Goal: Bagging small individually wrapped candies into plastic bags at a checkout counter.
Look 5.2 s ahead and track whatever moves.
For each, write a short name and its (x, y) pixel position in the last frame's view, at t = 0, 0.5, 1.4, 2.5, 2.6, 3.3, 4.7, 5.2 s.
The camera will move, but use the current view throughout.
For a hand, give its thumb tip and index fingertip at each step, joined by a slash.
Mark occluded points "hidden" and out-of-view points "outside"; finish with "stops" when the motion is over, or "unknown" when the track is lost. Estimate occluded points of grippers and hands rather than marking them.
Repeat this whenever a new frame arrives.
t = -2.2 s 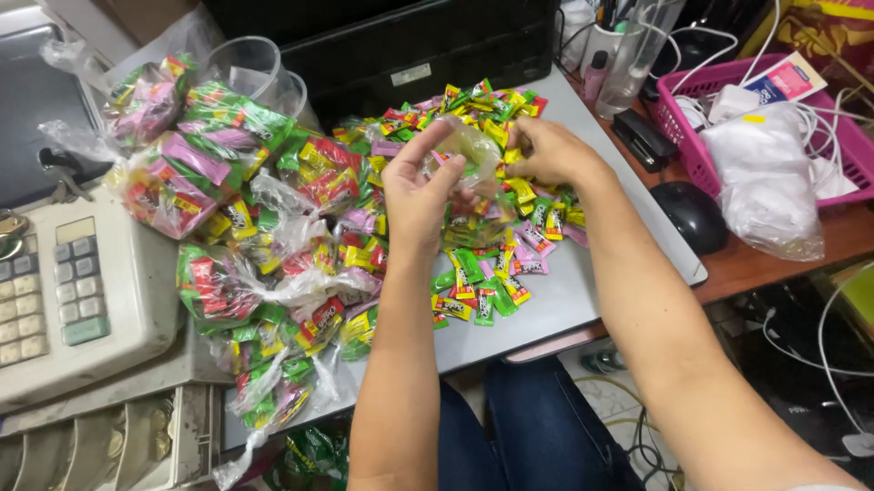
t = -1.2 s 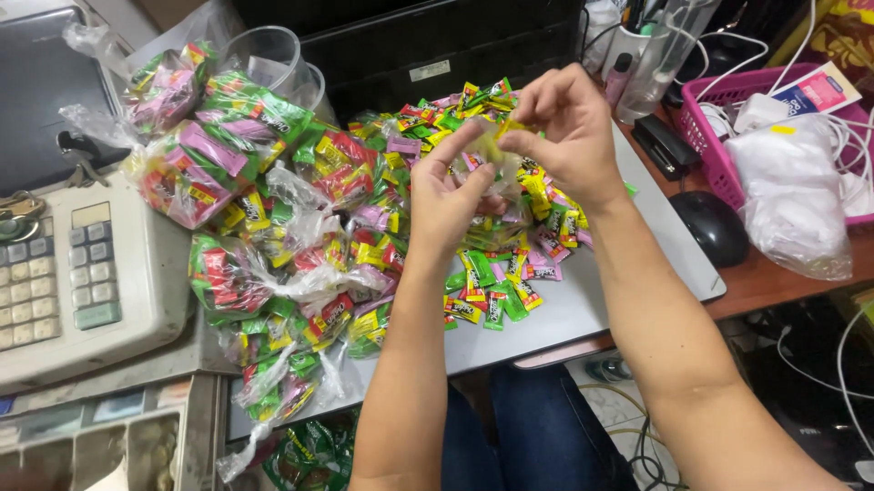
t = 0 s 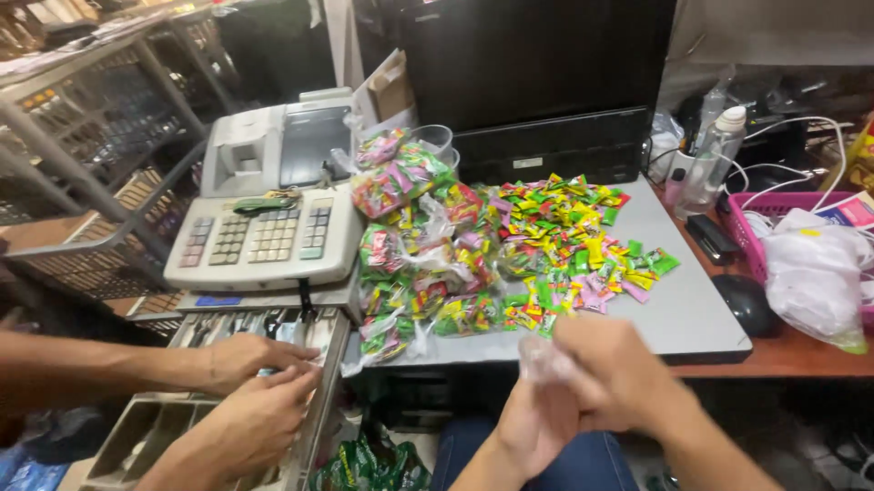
clear plastic bag filled with candies: (544, 366) (469, 439) (467, 437) outside outside outside outside outside
left hand: (536, 352)/(591, 355) (508, 479)/outside (489, 458)/(512, 488) outside outside/(536, 484) outside/(523, 486) outside outside
right hand: (544, 354)/(578, 365) (605, 463)/outside outside (542, 487)/(536, 488) (540, 489)/(543, 472) outside/(535, 479) outside (576, 487)/outside

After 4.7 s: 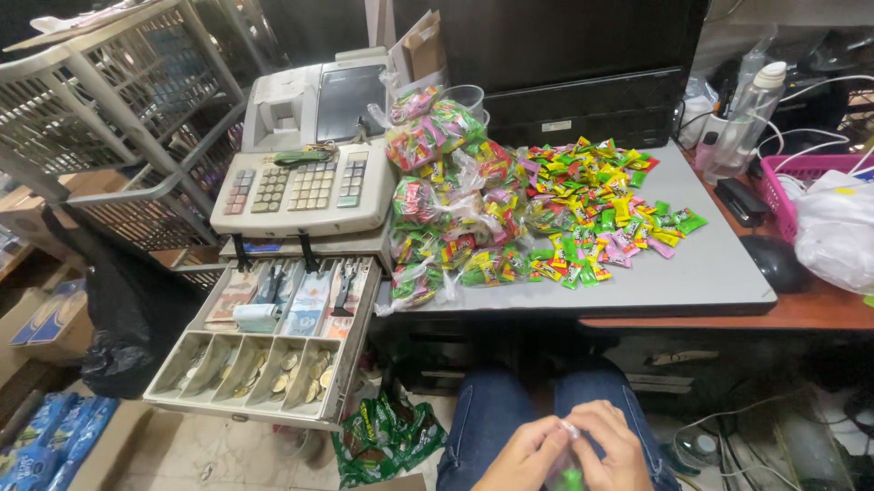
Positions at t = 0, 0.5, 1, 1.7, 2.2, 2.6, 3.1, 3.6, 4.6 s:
clear plastic bag filled with candies: (568, 468) (577, 471) (571, 471) (571, 474) (518, 436) (545, 421) (548, 428) stops
left hand: (567, 431)/(566, 448) (595, 455)/(580, 488) (587, 453)/(571, 486) (586, 456)/(571, 485) (495, 386)/(508, 409) (550, 417)/(541, 393) (541, 436)/(550, 397) stops
right hand: (568, 429)/(567, 427) (595, 413)/(595, 422) (595, 410)/(593, 417) (598, 409)/(595, 415) outside/(525, 416) (550, 441)/(544, 400) (550, 441)/(544, 406) stops

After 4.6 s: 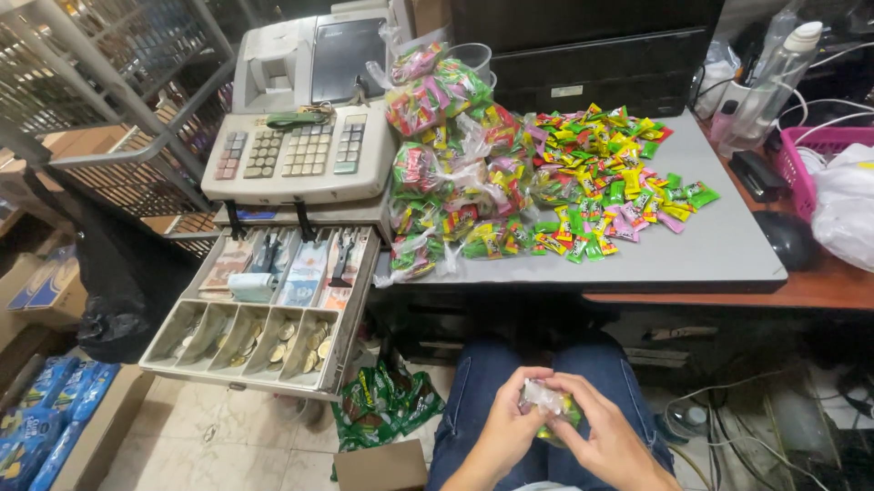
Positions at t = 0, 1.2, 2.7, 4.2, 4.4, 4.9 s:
clear plastic bag filled with candies: (549, 406) (574, 343) (396, 62) stops
left hand: (548, 411)/(553, 376) (503, 304)/(485, 286) (476, 254)/(458, 221) (761, 276)/(767, 266) (799, 281)/(806, 268) (815, 272)/(855, 252)
right hand: (550, 419)/(545, 384) (576, 360)/(564, 328) (640, 35)/(674, 26) (845, 229)/(846, 221) (847, 240)/(840, 219) (860, 227)/(870, 219)

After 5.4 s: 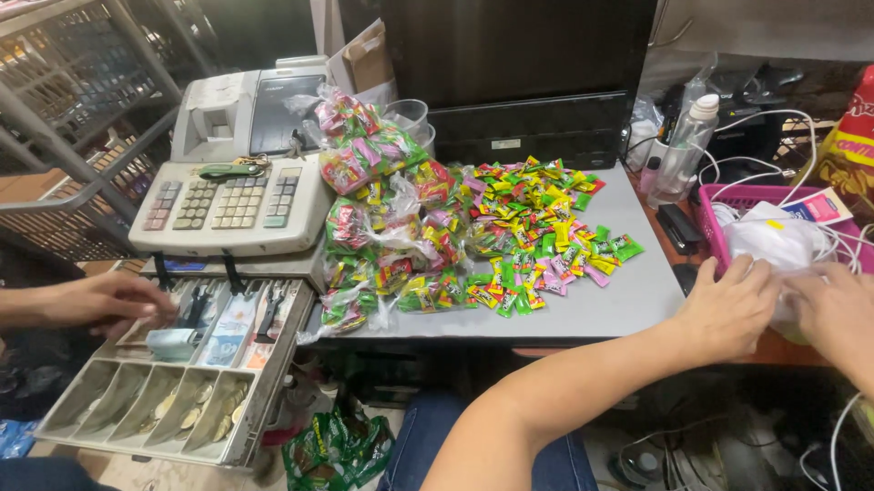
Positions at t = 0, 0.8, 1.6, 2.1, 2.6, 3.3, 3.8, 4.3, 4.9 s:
small clear plastic bag: hidden hidden hidden (790, 309) (708, 272) (604, 348) (505, 392) (521, 417) (523, 408)
spare empty clear plastic bag: hidden hidden hidden (852, 303) (754, 278) (669, 320) (656, 194) (640, 218) (640, 218)
left hand: (750, 325)/(770, 281) (750, 334)/(779, 298) (742, 316)/(755, 294) (761, 354)/(768, 303) (675, 276)/(676, 270) (554, 326)/(550, 327) (485, 400)/(487, 402) (168, 327)/(181, 332) (463, 415)/(469, 404)

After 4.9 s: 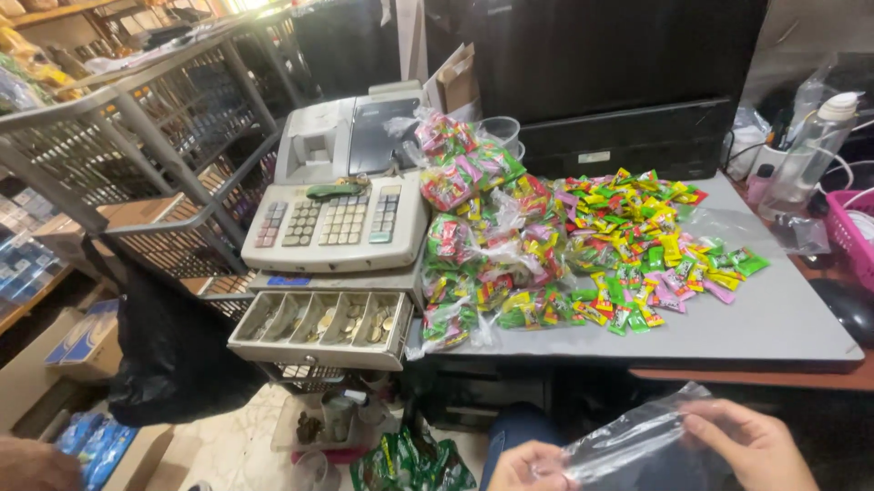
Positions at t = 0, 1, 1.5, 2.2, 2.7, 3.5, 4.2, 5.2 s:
small clear plastic bag: (631, 443) outside (595, 482) (605, 478) outside (603, 436) (611, 455) (617, 434)
pink wrapped candy: hidden hidden hidden hidden (680, 295) (604, 421) hidden hidden
left hand: (562, 448)/(565, 436) outside/(581, 479) outside/(576, 473) outside (590, 486)/(611, 483) (594, 435)/(613, 403) (594, 455)/(618, 431) (615, 446)/(615, 400)
right hand: (691, 426)/(681, 414) outside/(600, 490) (632, 477)/(627, 466) outside/(605, 441) (669, 320)/(666, 300) (637, 452)/(604, 442) (634, 354)/(640, 299) (619, 366)/(632, 302)

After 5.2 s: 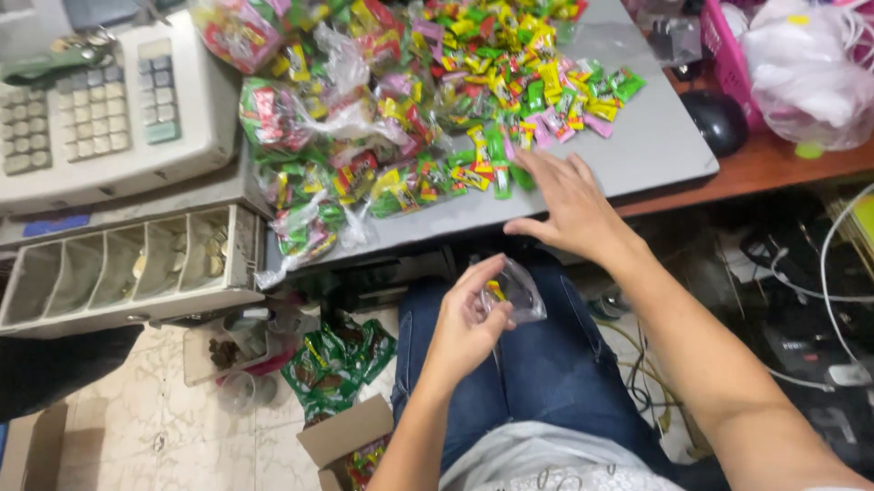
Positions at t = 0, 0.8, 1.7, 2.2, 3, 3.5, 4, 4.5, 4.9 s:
small clear plastic bag: (508, 293) (499, 291) (490, 291) (494, 281) (497, 284) (492, 275) (499, 280) (488, 276) (499, 278)
yellow wrapped candy: hidden (470, 178) (473, 163) (505, 208) hidden hidden hidden hidden hidden
yellow wrapped candy: hidden hidden hidden hidden hidden hidden (488, 169) (498, 235) hidden
left hand: (507, 305)/(504, 261) (497, 304)/(492, 261) (490, 303)/(483, 260) (491, 293)/(485, 251) (496, 297)/(488, 254) (493, 288)/(485, 245) (499, 287)/(488, 244) (491, 287)/(480, 245) (498, 292)/(484, 247)
right hand: (505, 226)/(513, 151) (499, 238)/(489, 189) (486, 172)/(480, 164) (517, 203)/(514, 189) (450, 174)/(451, 156) (477, 171)/(489, 170) (495, 251)/(486, 240) (506, 240)/(498, 238) (506, 153)/(512, 123)

